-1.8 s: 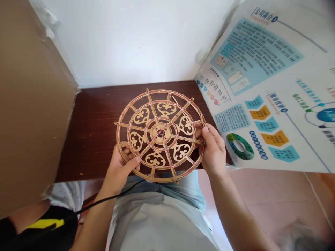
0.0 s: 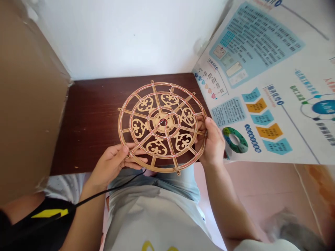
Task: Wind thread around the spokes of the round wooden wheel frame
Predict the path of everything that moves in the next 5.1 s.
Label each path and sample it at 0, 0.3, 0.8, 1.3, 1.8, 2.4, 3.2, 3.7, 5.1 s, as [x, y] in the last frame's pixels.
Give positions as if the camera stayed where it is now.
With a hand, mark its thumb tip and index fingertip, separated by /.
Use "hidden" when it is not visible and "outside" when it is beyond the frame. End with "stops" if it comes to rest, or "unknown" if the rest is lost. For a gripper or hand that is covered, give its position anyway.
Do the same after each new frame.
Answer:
round wooden wheel frame with red thread: [163, 123] [166, 122] [164, 123] [163, 127] [159, 133] [160, 130] [148, 142] [149, 148] [151, 154]
left hand: [131, 146]/[140, 147] [135, 143]/[139, 156] [134, 144]/[136, 154] [118, 139]/[152, 141] [128, 139]/[155, 137] [95, 149]/[134, 146] [111, 128]/[113, 124] [114, 130]/[116, 128] [120, 132]/[123, 130]
right hand: [206, 116]/[196, 120] [210, 117]/[199, 120] [207, 116]/[197, 119] [206, 117]/[196, 120] [201, 118]/[191, 121] [201, 117]/[193, 120] [186, 123]/[177, 128] [181, 112]/[175, 123] [158, 135]/[152, 129]

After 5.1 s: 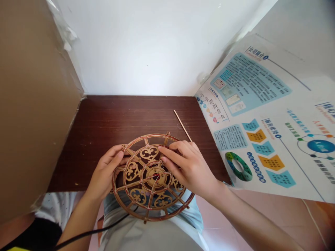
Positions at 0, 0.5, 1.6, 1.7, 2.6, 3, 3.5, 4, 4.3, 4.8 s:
round wooden wheel frame with red thread: [156, 177] [156, 178] [151, 182] [150, 182] [154, 181] [154, 182] [155, 181] [155, 181] [154, 174] [153, 172]
left hand: [127, 151]/[128, 148] [127, 151]/[130, 147] [134, 158]/[131, 152] [134, 158]/[131, 151] [134, 159]/[130, 148] [133, 159]/[130, 148] [133, 159]/[130, 148] [133, 159]/[129, 148] [129, 156]/[125, 145] [127, 154]/[122, 144]
right hand: [164, 157]/[158, 150] [159, 157]/[154, 150] [140, 167]/[136, 159] [137, 170]/[134, 161] [164, 175]/[158, 167] [155, 178]/[151, 170] [173, 184]/[167, 175] [166, 181]/[162, 175] [162, 182]/[156, 176] [172, 171]/[167, 162]

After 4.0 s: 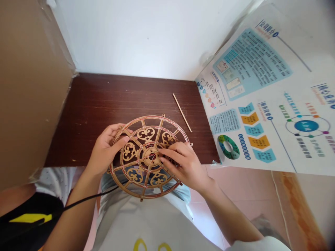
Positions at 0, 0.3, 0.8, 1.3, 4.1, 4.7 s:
round wooden wheel frame with red thread: [152, 157] [152, 151] [151, 149] [143, 128] [151, 126] [151, 127]
left hand: [131, 137]/[127, 127] [128, 134]/[123, 124] [126, 132]/[120, 123] [112, 125]/[110, 122] unknown
right hand: [162, 158]/[158, 152] [158, 158]/[153, 154] [169, 148]/[165, 140] [184, 134]/[171, 136] [193, 126]/[180, 129] [193, 127]/[180, 129]

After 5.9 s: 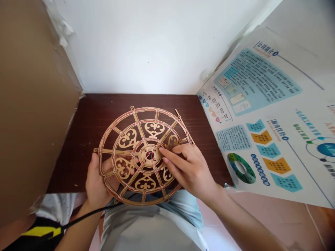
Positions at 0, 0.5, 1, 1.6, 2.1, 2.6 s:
left hand: [102, 153]/[129, 149] [101, 153]/[130, 153] [102, 152]/[126, 151] [104, 152]/[131, 154] [105, 152]/[133, 154] [107, 154]/[132, 138]
right hand: [166, 159]/[161, 150] [167, 157]/[161, 147] [169, 149]/[167, 145] [165, 146]/[165, 119] [166, 146]/[166, 120] [166, 147]/[164, 144]

